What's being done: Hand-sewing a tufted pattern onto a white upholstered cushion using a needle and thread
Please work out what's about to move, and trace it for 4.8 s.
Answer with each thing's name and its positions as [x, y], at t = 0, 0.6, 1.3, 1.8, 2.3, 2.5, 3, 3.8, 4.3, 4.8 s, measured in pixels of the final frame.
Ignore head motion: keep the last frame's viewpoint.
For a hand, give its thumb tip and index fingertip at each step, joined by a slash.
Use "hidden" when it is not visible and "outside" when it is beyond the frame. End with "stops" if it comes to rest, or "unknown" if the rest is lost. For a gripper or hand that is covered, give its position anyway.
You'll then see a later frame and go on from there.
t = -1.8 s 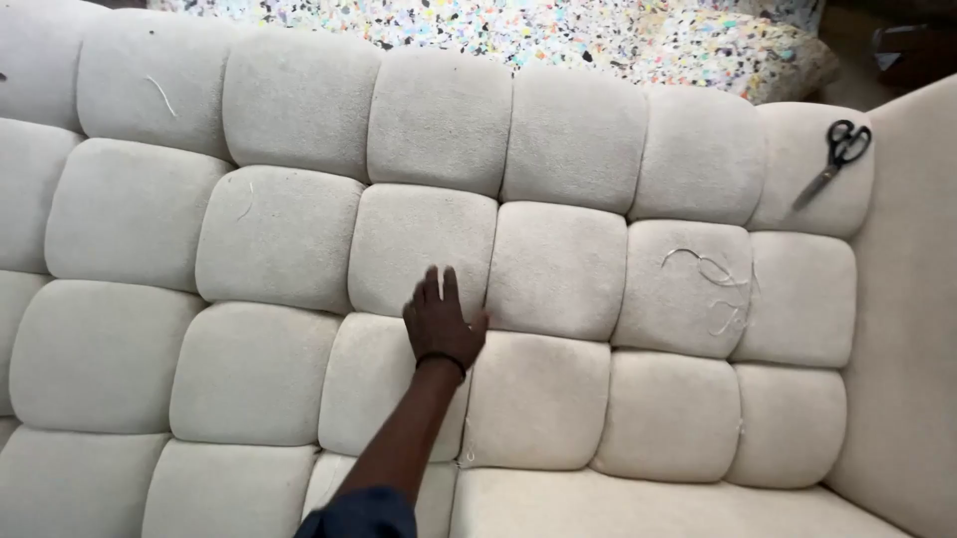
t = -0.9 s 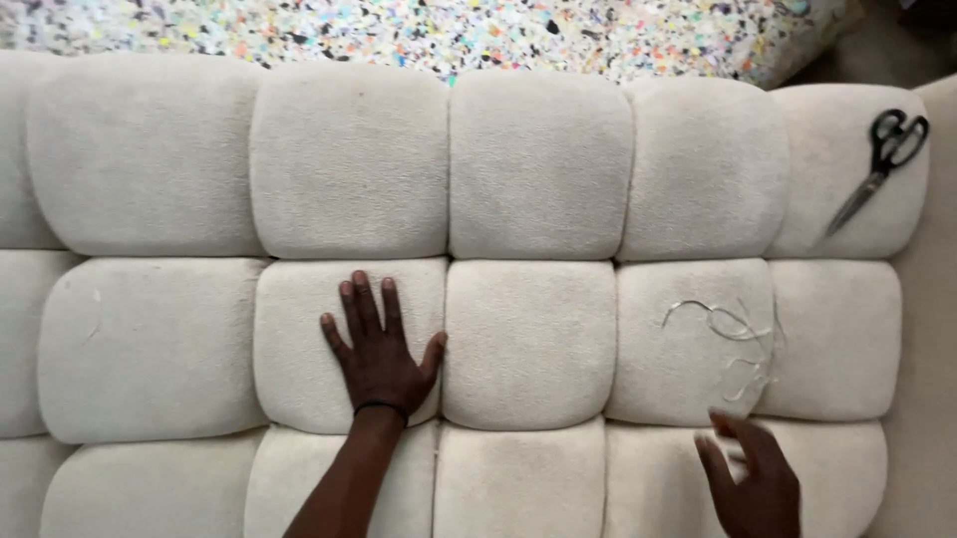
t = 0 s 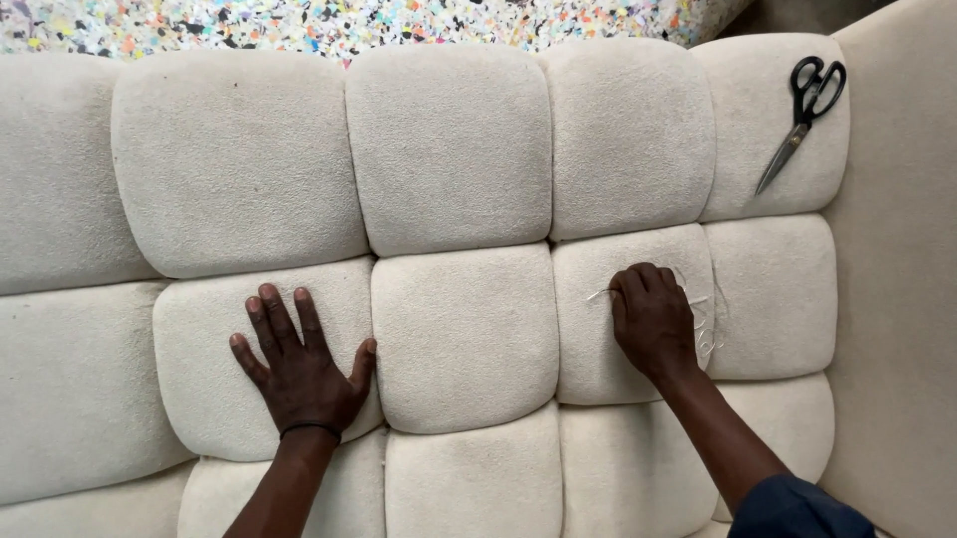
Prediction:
curved needle with white thread: [604, 293] [665, 454] outside outside hidden hidden hidden hidden hidden hidden
left hand: [372, 344]/[298, 291] [375, 336]/[301, 282] outside outside unknown

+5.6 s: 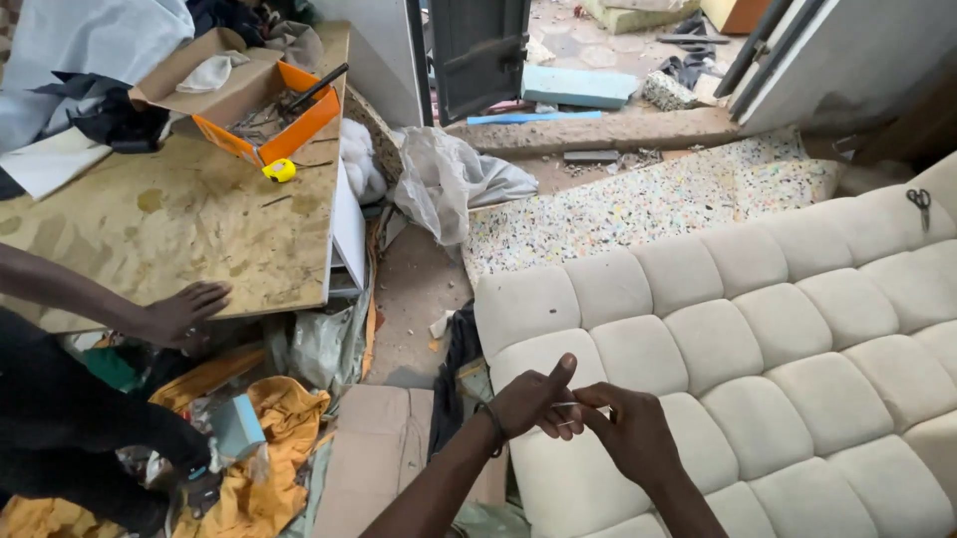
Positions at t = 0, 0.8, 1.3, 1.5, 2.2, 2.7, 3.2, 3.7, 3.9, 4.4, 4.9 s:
curved needle with white thread: [565, 403] [582, 334] [508, 224] [506, 171] [571, 131] [609, 58] [702, 93] [770, 140] [768, 139] [766, 114] [831, 100]
left hand: [581, 352]/[585, 416] [572, 332]/[573, 330] [509, 218]/[500, 225] [508, 177]/[503, 184] [567, 131]/[557, 137] [613, 46]/[611, 59] [697, 98]/[694, 104] [764, 145]/[759, 147] [768, 136]/[762, 140] [767, 111]/[766, 113] [834, 100]/[828, 104]
right hand: [578, 407]/[570, 397] [593, 319]/[589, 325] [552, 210]/[566, 206] [511, 169]/[517, 156] [573, 127]/[570, 133] [602, 57]/[596, 70] [711, 84]/[707, 86] [779, 133]/[772, 137] [772, 140]/[764, 143] [769, 115]/[762, 117] [836, 98]/[830, 100]

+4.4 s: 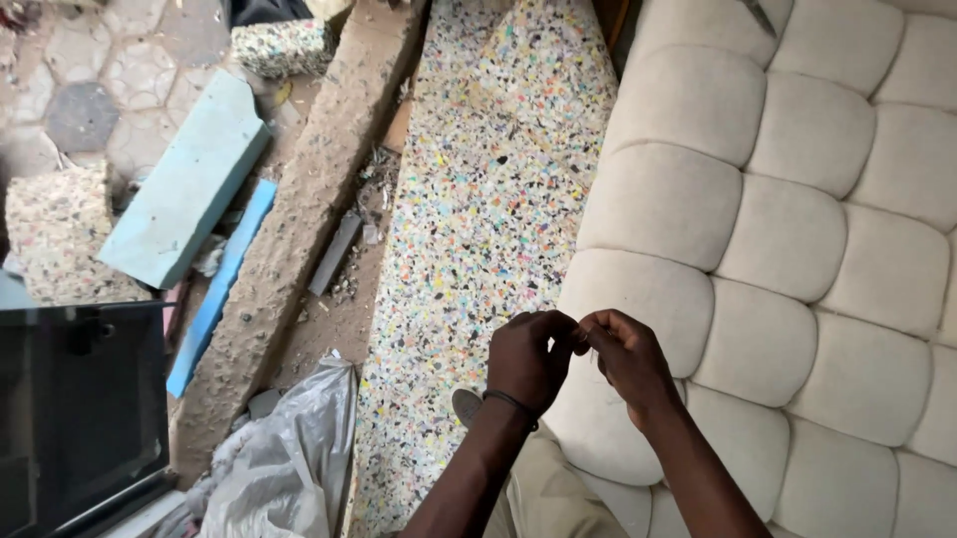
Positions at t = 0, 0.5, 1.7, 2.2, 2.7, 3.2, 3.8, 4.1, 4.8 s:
curved needle with white thread: [579, 332] [692, 296] [909, 122] [778, 280] [677, 328] [677, 335] [645, 329] [637, 335] [670, 320]
left hand: [577, 334]/[578, 336] [689, 277]/[684, 287] [942, 117]/[912, 115] [849, 219]/[843, 211] [682, 216]/[741, 215] [678, 219]/[732, 219] [683, 307]/[707, 320] [679, 313]/[694, 319] [684, 320]/[676, 319]
right hand: [583, 326]/[575, 332] [707, 303]/[700, 315] [919, 127]/[893, 130] [776, 279]/[769, 278] [668, 314]/[667, 315] [670, 317]/[666, 321] [631, 312]/[645, 332] [621, 309]/[637, 331] [661, 319]/[657, 324]

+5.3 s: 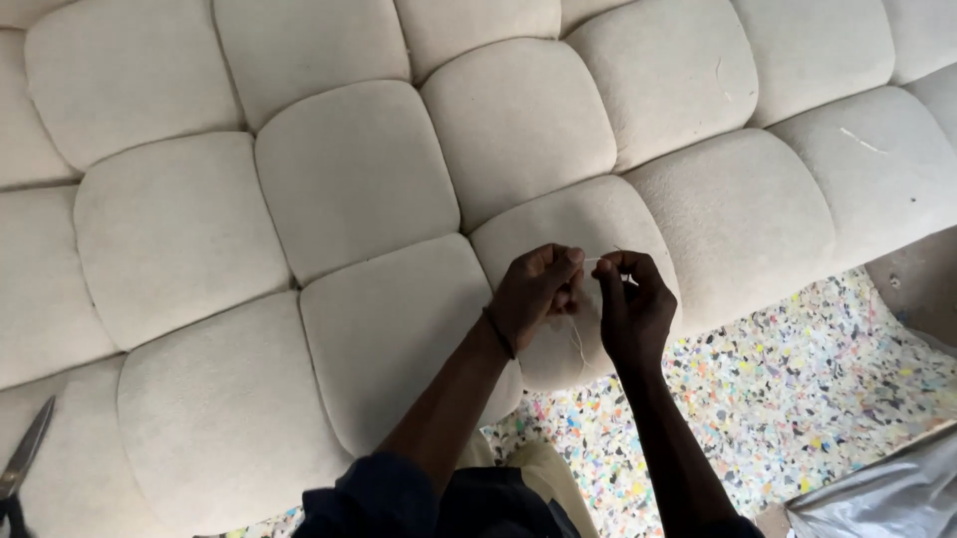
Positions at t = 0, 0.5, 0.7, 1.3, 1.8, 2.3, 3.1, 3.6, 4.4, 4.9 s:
curved needle with white thread: [595, 260] [592, 294] [589, 299] [602, 304] [591, 280] [583, 285] [627, 268] [633, 274] [681, 273] [606, 279]
left hand: [588, 256]/[587, 274] [600, 285]/[599, 285] [580, 287]/[579, 285] [598, 313]/[595, 309] [587, 269]/[587, 273] [584, 272]/[581, 279] [574, 279]/[573, 287] [585, 291]/[584, 289] [592, 296]/[586, 296] [579, 290]/[573, 292]
right hand: [604, 258]/[607, 267] [579, 301]/[581, 310] [583, 309]/[579, 314] [603, 299]/[598, 299] [596, 260]/[588, 268] [593, 265]/[588, 275] [572, 285]/[581, 288] [593, 293]/[595, 307] [649, 287]/[647, 291] [605, 281]/[601, 277]

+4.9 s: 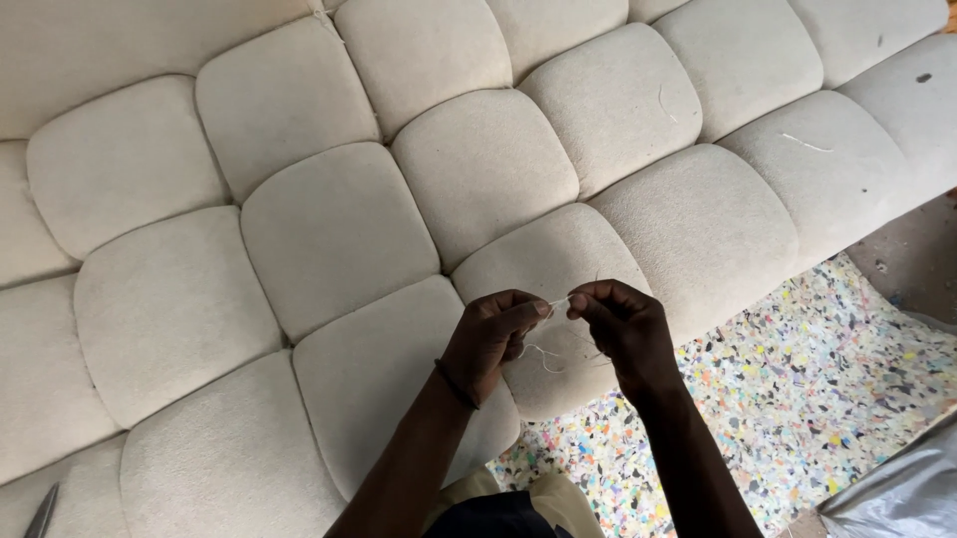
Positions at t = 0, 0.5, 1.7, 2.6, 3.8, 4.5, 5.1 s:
curved needle with white thread: [576, 296] [608, 287] [604, 262] [565, 299] [586, 276] [694, 183] [669, 195]
left hand: [550, 309]/[546, 311] [575, 313]/[570, 315] [580, 315]/[579, 317] [550, 277]/[553, 281] [539, 316]/[542, 316] [610, 269]/[593, 236] [642, 248]/[593, 208]
right hand: [576, 298]/[573, 295] [609, 283]/[609, 283] [586, 285]/[590, 295] [572, 299]/[563, 310] [580, 286]/[584, 292] [705, 188]/[706, 177] [684, 199]/[684, 198]

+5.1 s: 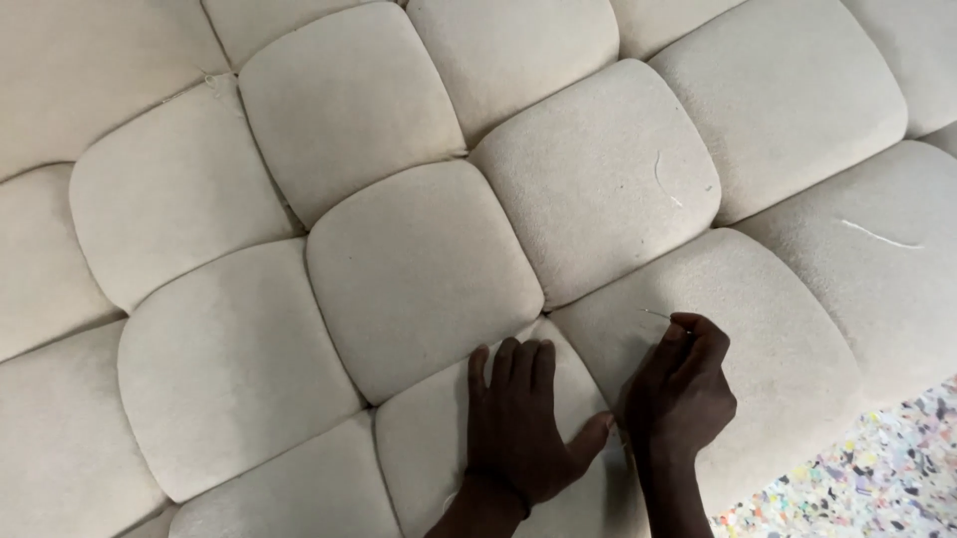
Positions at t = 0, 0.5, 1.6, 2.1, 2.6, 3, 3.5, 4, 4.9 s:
curved needle with white thread: [662, 317] [646, 315] [675, 247] [682, 243] [690, 238] [808, 233] [841, 225] [838, 221] [819, 232]
right hand: [682, 328]/[684, 320] [662, 328]/[667, 324] [684, 261]/[691, 257] unknown

